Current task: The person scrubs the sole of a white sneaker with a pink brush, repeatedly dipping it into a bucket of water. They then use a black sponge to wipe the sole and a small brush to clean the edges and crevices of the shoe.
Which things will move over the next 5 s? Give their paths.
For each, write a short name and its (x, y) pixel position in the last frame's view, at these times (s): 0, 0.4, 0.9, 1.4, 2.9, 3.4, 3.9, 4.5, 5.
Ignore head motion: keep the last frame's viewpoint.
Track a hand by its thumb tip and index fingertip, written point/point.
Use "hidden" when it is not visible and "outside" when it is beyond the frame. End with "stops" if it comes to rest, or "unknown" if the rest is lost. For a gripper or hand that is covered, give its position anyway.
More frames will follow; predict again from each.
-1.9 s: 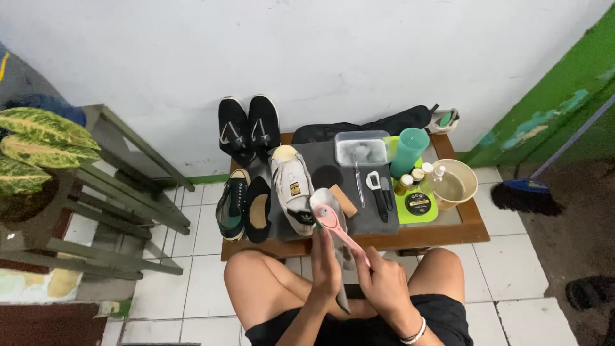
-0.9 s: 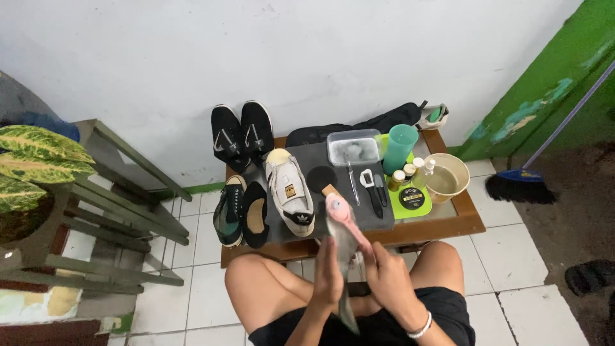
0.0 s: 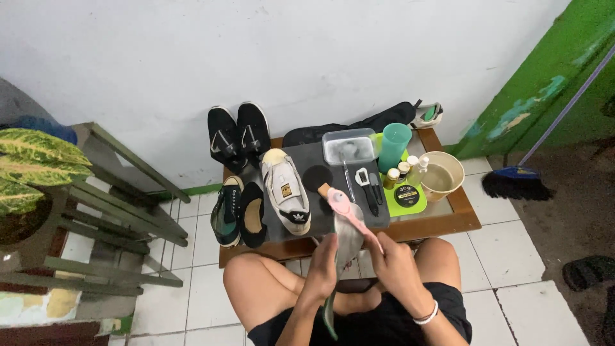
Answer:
grey shoe insole: (344, 258) (354, 262) (342, 262) (340, 260) (333, 253) (339, 252) (337, 250) (339, 254) (326, 238)
pink scrubbing brush: (353, 218) (360, 212) (349, 224) (352, 225) (329, 238) (342, 224) (337, 235) (336, 227) (327, 239)
left hand: (334, 242)/(345, 246) (346, 253)/(356, 250) (334, 251)/(331, 233) (327, 243)/(343, 243) (313, 239)/(327, 223) (325, 241)/(343, 233) (322, 248)/(324, 223) (322, 246)/(340, 240) (333, 247)/(318, 224)
right hand: (368, 241)/(369, 250) (373, 237)/(376, 251) (371, 257)/(367, 258) (369, 250)/(370, 260) (347, 262)/(350, 274) (360, 248)/(359, 255) (353, 259)/(355, 273) (356, 251)/(361, 262) (350, 266)/(347, 274)

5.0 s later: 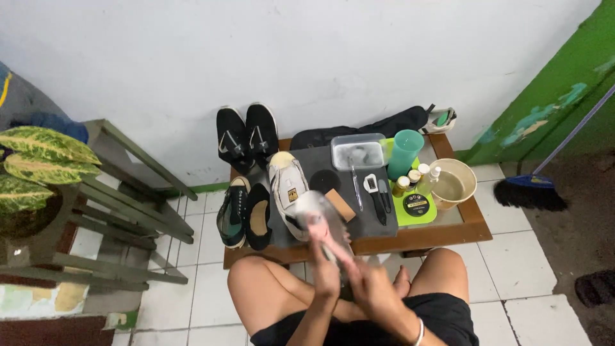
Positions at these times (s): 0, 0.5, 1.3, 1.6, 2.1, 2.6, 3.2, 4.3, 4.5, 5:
grey shoe insole: (329, 240) (310, 230) (312, 225) (311, 227) (330, 232) (317, 232) (330, 236) (312, 226) (314, 229) (307, 220)
pink scrubbing brush: (330, 242) (327, 246) (329, 245) (325, 252) (339, 235) (326, 250) (338, 244) (327, 255) (324, 251) (330, 239)
left hand: (336, 250)/(320, 227) (290, 231)/(308, 217) (297, 233)/(328, 218) (289, 234)/(319, 214) (310, 229)/(339, 215) (293, 232)/(330, 223) (317, 240)/(340, 224) (288, 229)/(320, 217) (288, 232)/(322, 216) (287, 231)/(310, 207)
right hand: (352, 270)/(349, 278) (347, 270)/(347, 281) (346, 272)/(346, 284) (346, 281)/(340, 288) (357, 258)/(364, 267) (347, 278)/(348, 290) (355, 270)/(358, 282) (346, 282)/(341, 291) (344, 280)/(346, 294) (350, 265)/(351, 276)

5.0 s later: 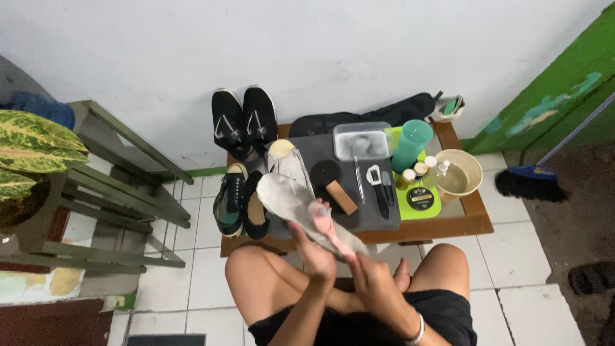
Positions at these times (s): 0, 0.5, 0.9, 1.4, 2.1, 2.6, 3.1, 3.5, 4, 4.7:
grey shoe insole: (309, 215) (307, 222) (305, 219) (310, 216) (307, 220) (310, 220) (330, 215) (328, 228) (335, 253) (340, 248)
pink scrubbing brush: (332, 235) (330, 242) (330, 239) (337, 225) (343, 219) (339, 244) (346, 235) (376, 245) (344, 255) (350, 218)
left hand: (288, 227)/(313, 202) (288, 235)/(305, 205) (287, 231)/(305, 201) (296, 233)/(298, 204) (298, 238)/(313, 207) (293, 232)/(318, 204) (308, 229)/(333, 204) (300, 220)/(320, 198) (307, 233)/(316, 210) (313, 236)/(309, 217)
right hand: (352, 263)/(353, 274) (346, 269)/(344, 281) (347, 268)/(344, 276) (352, 253)/(350, 261) (356, 244)/(355, 261) (354, 274)/(351, 284) (365, 266)/(367, 272) (391, 279)/(389, 268) (373, 289)/(370, 274) (364, 246)/(364, 228)

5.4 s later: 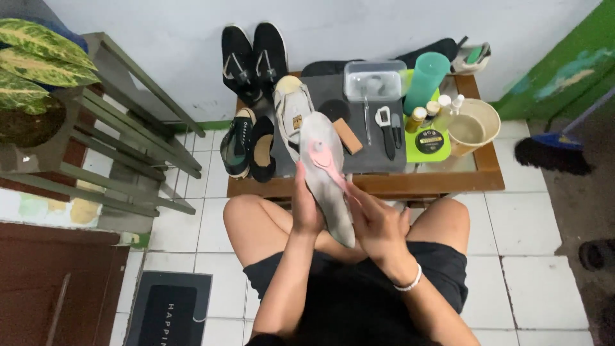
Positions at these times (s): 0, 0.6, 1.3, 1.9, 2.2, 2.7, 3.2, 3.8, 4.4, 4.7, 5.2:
grey shoe insole: (327, 179) (312, 173) (357, 230) (345, 212) (356, 209) stops
pink scrubbing brush: (332, 171) (371, 157) (486, 130) (463, 129) (461, 133) (462, 134) (462, 134) (470, 131) (479, 120) (476, 135) (479, 135)
left hand: (297, 154)/(318, 147) (281, 149)/(312, 144) (337, 206)/(363, 200) (325, 195)/(348, 192) (336, 189)/(361, 189) (338, 189)/(364, 189) (336, 190)/(360, 189) (334, 184)/(358, 190) (328, 186)/(355, 189) (332, 181)/(359, 183) (331, 180)/(357, 176)
right hand: (352, 204)/(351, 188) (391, 189)/(389, 174) (498, 144)/(498, 142) (466, 133)/(476, 138) (462, 135)/(471, 137) (461, 135)/(471, 140) (466, 138)/(474, 139) (479, 138)/(485, 140) (485, 136)/(486, 134) (477, 155)/(479, 152) (480, 154)/(481, 148)

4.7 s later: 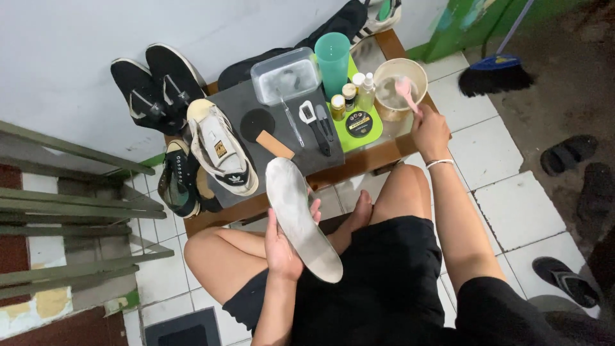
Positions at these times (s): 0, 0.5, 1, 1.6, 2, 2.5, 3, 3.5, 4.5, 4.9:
grey shoe insole: (300, 221) (298, 229) (298, 225) (287, 194) (268, 185) (261, 179) (248, 175) (243, 173) (236, 177) (223, 178)
pink scrubbing brush: (409, 99) (411, 100) (411, 99) (308, 139) (264, 182) (253, 173) (256, 163) (261, 189) (255, 216) (251, 224)
left hand: (271, 207)/(300, 198) (266, 212)/(293, 196) (264, 212)/(286, 193) (254, 188)/(286, 176) (234, 182)/(269, 163) (226, 179)/(258, 159) (220, 184)/(227, 169) (211, 188)/(228, 161) (205, 178)/(231, 160) (186, 181)/(212, 161)
right hand: (416, 120)/(417, 115) (417, 120)/(417, 112) (418, 116)/(417, 109) (340, 167)/(333, 152) (291, 203)/(285, 191) (285, 197)/(274, 182) (286, 195)/(276, 178) (294, 216)/(280, 204) (290, 238)/(280, 224) (290, 246)/(275, 232)

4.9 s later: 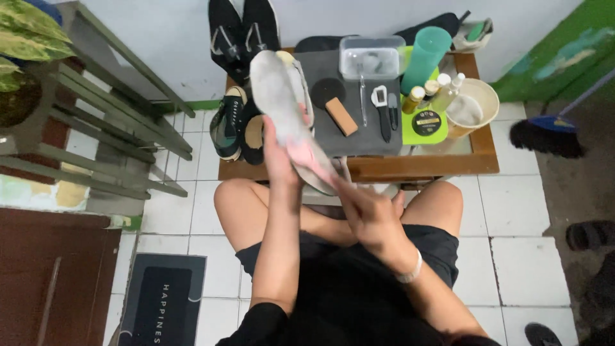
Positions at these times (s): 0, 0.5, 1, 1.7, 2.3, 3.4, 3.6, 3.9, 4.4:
grey shoe insole: (290, 123) (295, 123) (304, 116) (303, 137) (309, 131) (325, 155) (326, 158) (324, 158) (329, 144)
pink scrubbing brush: (314, 165) (326, 162) (320, 127) (316, 146) (330, 118) (321, 123) (319, 126) (326, 139) (328, 147)
left hand: (260, 112)/(285, 104) (262, 110)/(294, 105) (279, 111)/(300, 99) (260, 114)/(295, 96) (278, 122)/(304, 112) (289, 130)/(305, 117) (291, 130)/(308, 119) (288, 131)/(307, 121) (296, 121)/(309, 116)
right hand: (342, 198)/(333, 180) (352, 192)/(341, 176) (344, 158)/(336, 139) (340, 177)/(333, 161) (349, 152)/(343, 136) (345, 153)/(339, 138) (343, 151)/(336, 139) (352, 167)/(344, 152) (349, 175)/(345, 161)

